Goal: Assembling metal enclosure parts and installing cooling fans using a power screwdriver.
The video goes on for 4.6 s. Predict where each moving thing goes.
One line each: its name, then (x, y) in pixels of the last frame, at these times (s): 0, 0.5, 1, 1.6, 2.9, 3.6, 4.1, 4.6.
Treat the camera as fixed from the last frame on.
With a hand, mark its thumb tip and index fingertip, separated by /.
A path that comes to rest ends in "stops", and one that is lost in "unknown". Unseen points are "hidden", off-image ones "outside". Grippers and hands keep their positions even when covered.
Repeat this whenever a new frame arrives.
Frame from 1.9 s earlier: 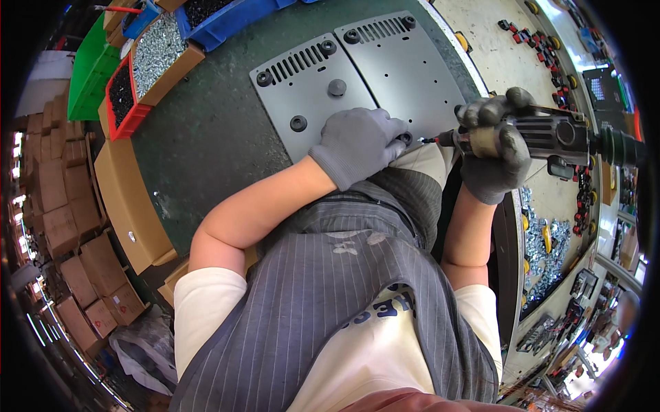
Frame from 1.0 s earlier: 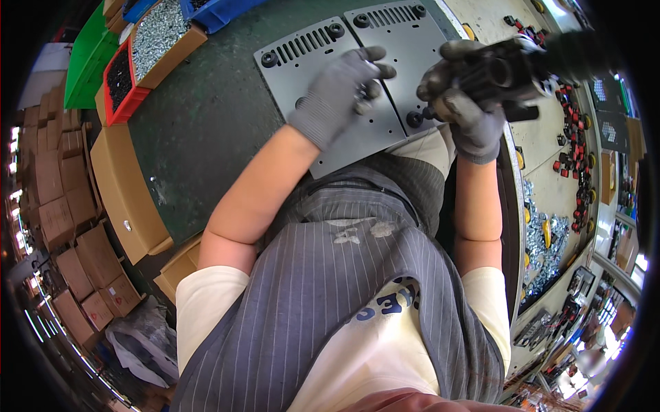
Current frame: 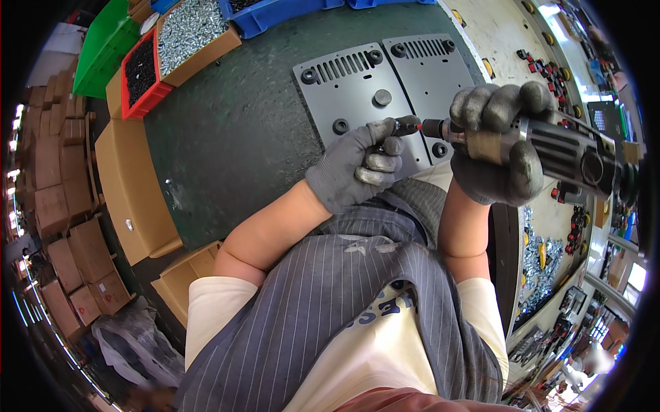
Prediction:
pneumatic screwdriver: (526, 146) (542, 149) (545, 168) (505, 156) (512, 152) (519, 149) (469, 181) (417, 157)
black rubber foot: (383, 98) (383, 98) (401, 127) (420, 162) (416, 161) (416, 161) hidden hidden
black rubber foot: (340, 127) (340, 127) (340, 127) (340, 127) (340, 127) (338, 126) (352, 189) hidden
left hand: (385, 123)/(409, 124) (407, 136)/(407, 134) (399, 116)/(391, 100) (417, 169)/(413, 153) (369, 116)/(382, 149) (354, 139)/(351, 120) (359, 201)/(353, 175) (366, 191)/(357, 172)
right hand: (519, 156)/(539, 86) (556, 153)/(553, 101) (549, 174)/(550, 119) (478, 156)/(487, 113) (523, 164)/(539, 84) (528, 158)/(522, 89) (452, 183)/(449, 119) (362, 190)/(373, 147)

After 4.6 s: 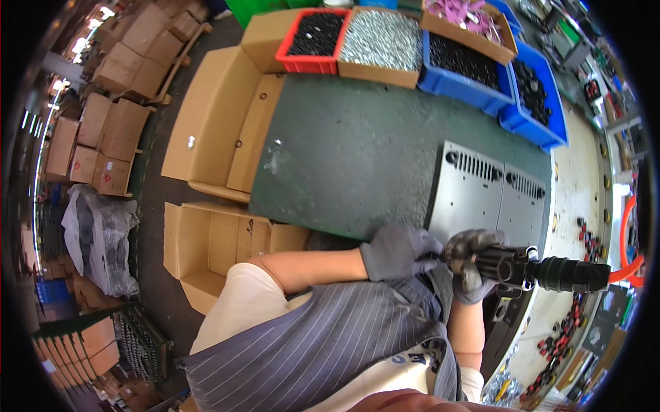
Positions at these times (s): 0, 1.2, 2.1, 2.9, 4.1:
pneumatic screwdriver: (505, 265) (454, 215) (454, 210) (455, 211) (481, 326)
left hand: (437, 266)/(437, 248) (447, 179)/(427, 171) (314, 42)/(311, 32) (354, 47)/(366, 52) (498, 210)/(505, 212)
right hand: (465, 267)/(479, 242) (456, 239)/(440, 216) (456, 235)/(445, 217) (454, 235)/(446, 213) (466, 357)/(476, 315)

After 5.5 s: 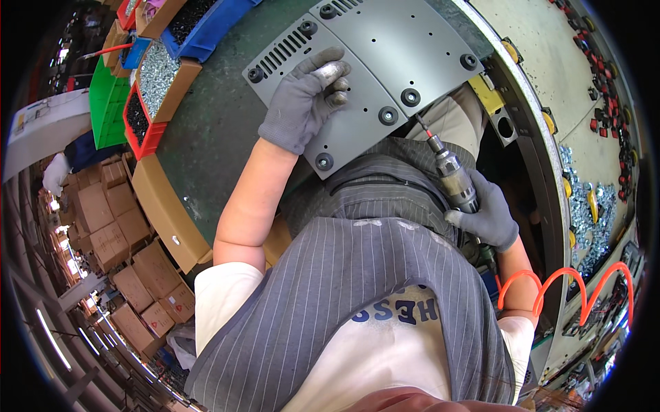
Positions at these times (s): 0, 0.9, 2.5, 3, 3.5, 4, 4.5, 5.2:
pneumatic screwdriver: (459, 187) (363, 188) (442, 200) (420, 191) (412, 187) (554, 207) (550, 129) (550, 129)
gray L-shaped metal panel: (340, 111) (340, 111) (291, 78) (286, 70) (288, 66) (285, 101) (284, 104) (216, 120)
gray L-shaped metal panel: (397, 43) (397, 43) (397, 43) (397, 43) (397, 43) (397, 43) (397, 43) (408, 60)
left hand: (330, 66)/(343, 55) (285, 85)/(313, 93) (299, 111)/(273, 94) (299, 111)/(272, 94) (293, 113)/(273, 96) (252, 130)/(240, 108) (271, 193)/(260, 166) (223, 187)/(194, 165)
right hand: (453, 220)/(457, 180) (385, 228)/(373, 169) (455, 241)/(424, 177) (431, 228)/(404, 169) (418, 233)/(406, 162) (539, 189)/(535, 192) (501, 150)/(483, 148) (459, 141)/(467, 88)

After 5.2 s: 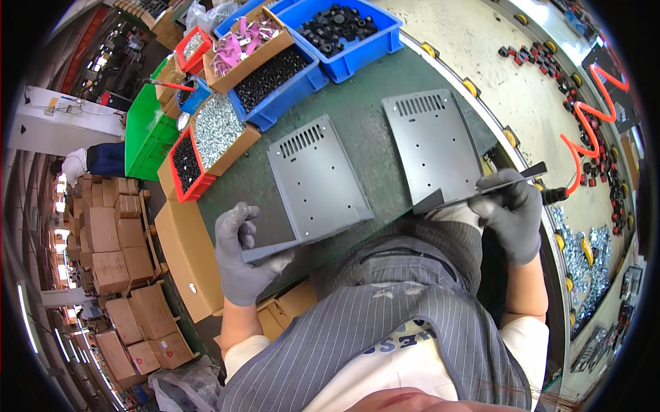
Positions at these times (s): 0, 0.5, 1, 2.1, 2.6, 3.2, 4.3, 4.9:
gray L-shaped metal panel: (315, 191) (325, 155) (332, 152) (333, 163) stops
gray L-shaped metal panel: (438, 160) (398, 119) (406, 110) stops
red and black rocker switch: hidden hidden hidden hidden hidden hidden (533, 214) (308, 116)
red and black rocker switch: hidden hidden hidden hidden hidden hidden (552, 225) (496, 133)
left hand: (294, 244)/(273, 221) (335, 226)/(327, 210) (330, 225)/(304, 204) (297, 219)/(277, 209) (302, 225)/(278, 215) (309, 216)/(282, 205) (499, 258)/(514, 194) (331, 130)/(339, 113)
right hand: (472, 217)/(477, 180) (452, 155)/(452, 126) (529, 96)/(534, 78) (572, 105)/(581, 108) (516, 45)/(519, 34) (579, 115)/(586, 114) (539, 231)/(549, 198) (498, 152)/(499, 121)

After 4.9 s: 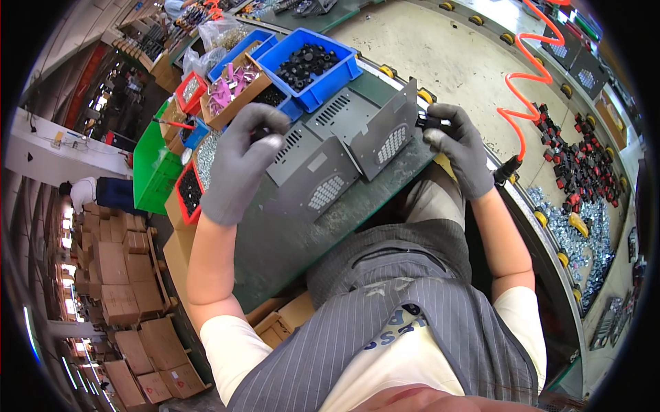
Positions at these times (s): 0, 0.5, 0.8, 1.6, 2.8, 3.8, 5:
gray L-shaped metal panel: (309, 175) (309, 175) (309, 175) (309, 175) (279, 167) (306, 181) (306, 181)
gray L-shaped metal panel: (371, 126) (388, 149) (387, 145) (359, 125) stops
red and black rocker switch: (264, 132) hidden hidden (352, 122) (321, 162) hidden hidden
red and black rocker switch: (428, 123) (414, 107) (406, 100) hidden hidden hidden hidden
left hand: (279, 139)/(284, 128) (403, 120)/(377, 105) (400, 109)/(376, 106) (336, 125)/(353, 87) (319, 173)/(305, 171) (237, 266)/(235, 269) (238, 213)/(230, 216)
right hand: (431, 138)/(429, 112) (414, 116)/(402, 101) (415, 103)/(414, 72) (364, 141)/(348, 100) (336, 162)/(334, 138) (371, 91)/(366, 91) (342, 108)/(364, 113)

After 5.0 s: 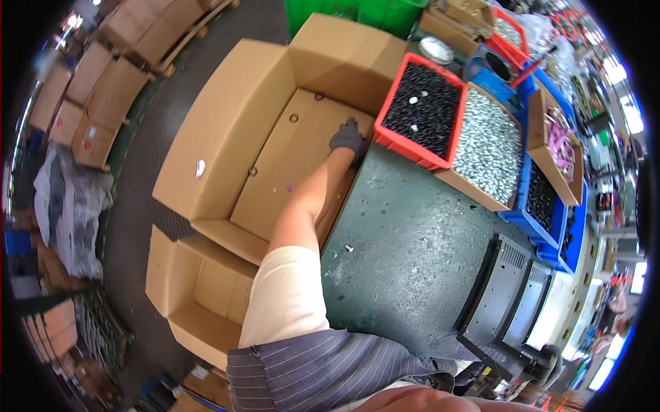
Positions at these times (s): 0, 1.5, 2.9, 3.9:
pneumatic screwdriver: (484, 385) (484, 385) (481, 410) (457, 389)
handful of black screws: hidden hidden (532, 174) (436, 358)
left hand: (364, 137)/(350, 122) (545, 292)/(546, 270) (542, 173)/(541, 174) (453, 350)/(447, 349)
right hand: (556, 352)/(548, 350) (496, 410)/(497, 402) outside/(488, 404) (464, 411)/(466, 385)

